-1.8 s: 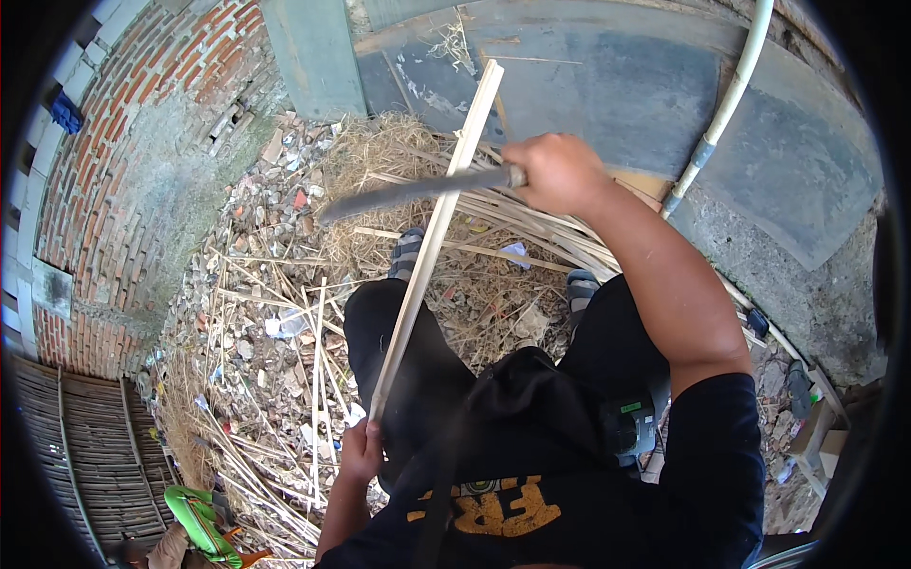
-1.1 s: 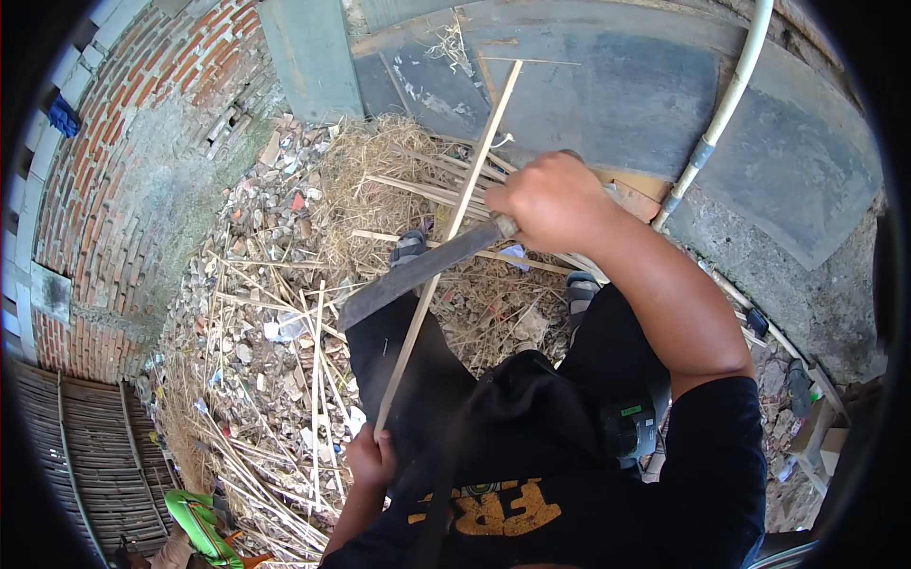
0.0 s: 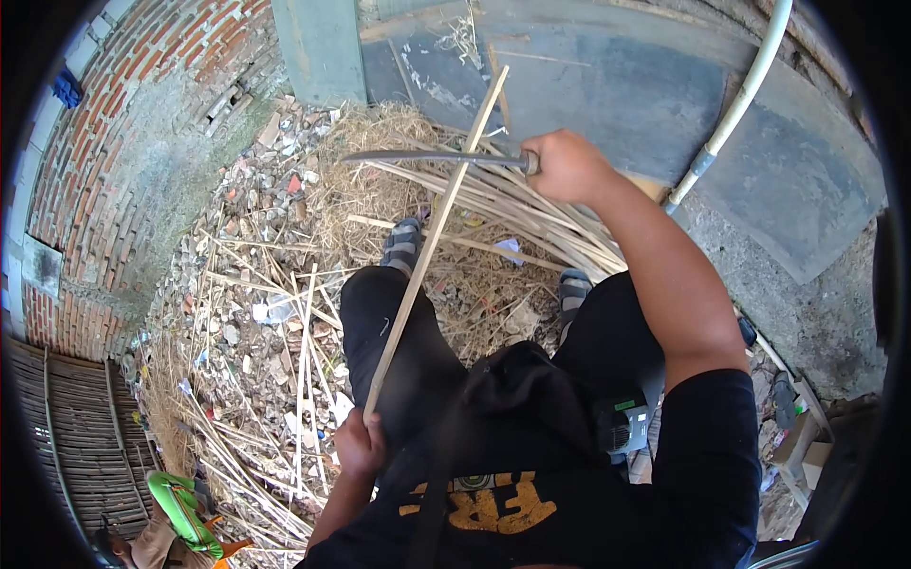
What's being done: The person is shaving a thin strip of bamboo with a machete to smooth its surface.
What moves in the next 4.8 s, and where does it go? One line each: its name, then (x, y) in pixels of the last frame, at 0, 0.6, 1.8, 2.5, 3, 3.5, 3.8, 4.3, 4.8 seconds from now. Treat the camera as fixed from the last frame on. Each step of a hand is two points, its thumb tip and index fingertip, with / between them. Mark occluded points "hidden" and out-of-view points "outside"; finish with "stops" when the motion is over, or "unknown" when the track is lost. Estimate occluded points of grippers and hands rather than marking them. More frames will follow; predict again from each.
machete with wooden handle: (455, 156) (449, 161) (498, 89) (460, 136) (443, 144) (444, 159) (491, 81) (484, 110) (470, 116)
right hand: (531, 183)/(523, 168) (533, 180)/(523, 168) (549, 145)/(542, 134) (542, 164)/(530, 143) (536, 158)/(527, 139) (534, 164)/(525, 149) (557, 136)/(554, 122) (550, 151)/(541, 135) (540, 151)/(533, 132)

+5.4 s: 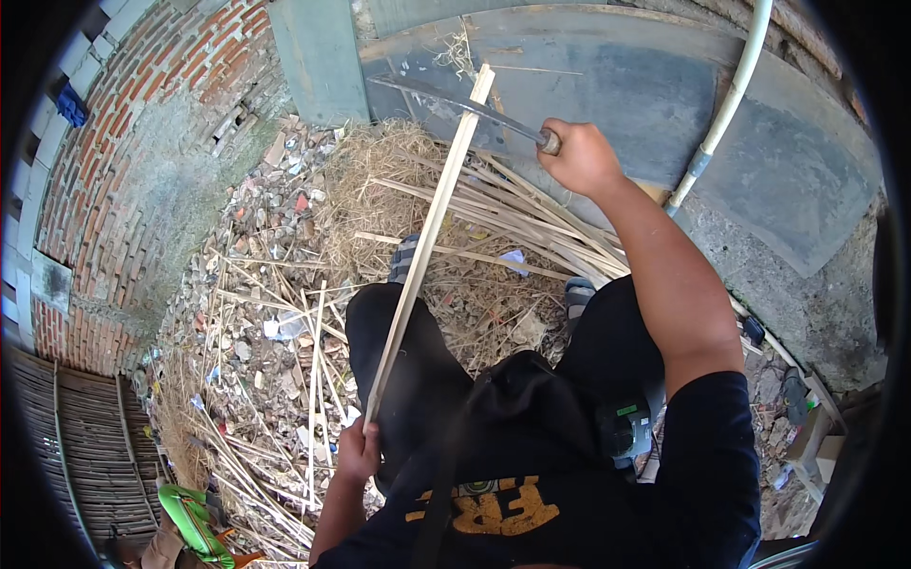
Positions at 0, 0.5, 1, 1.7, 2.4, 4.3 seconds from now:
thin bamboo strip: (424, 245) (427, 245) (421, 244) (431, 243) (441, 248) (423, 297)
machete with wooden handle: (477, 110) (477, 125) (463, 121) (465, 133) (454, 218) (604, 61)
left hand: (375, 422)/(377, 426) (377, 418)/(378, 423) (376, 418)/(379, 424) (373, 421)/(378, 425) (369, 422)/(373, 432) (258, 551)/(213, 481)
right hand: (545, 153)/(543, 142) (546, 159)/(541, 147) (532, 160)/(528, 142) (543, 158)/(539, 143) (533, 174)/(519, 169) (570, 112)/(566, 104)

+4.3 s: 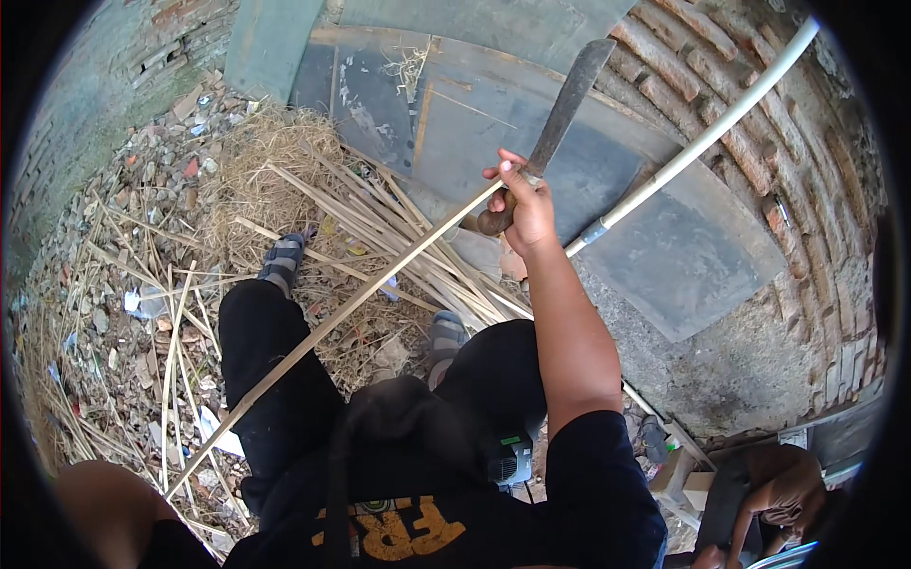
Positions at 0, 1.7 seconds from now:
left hand: outside/(119, 518) outside/(175, 559)

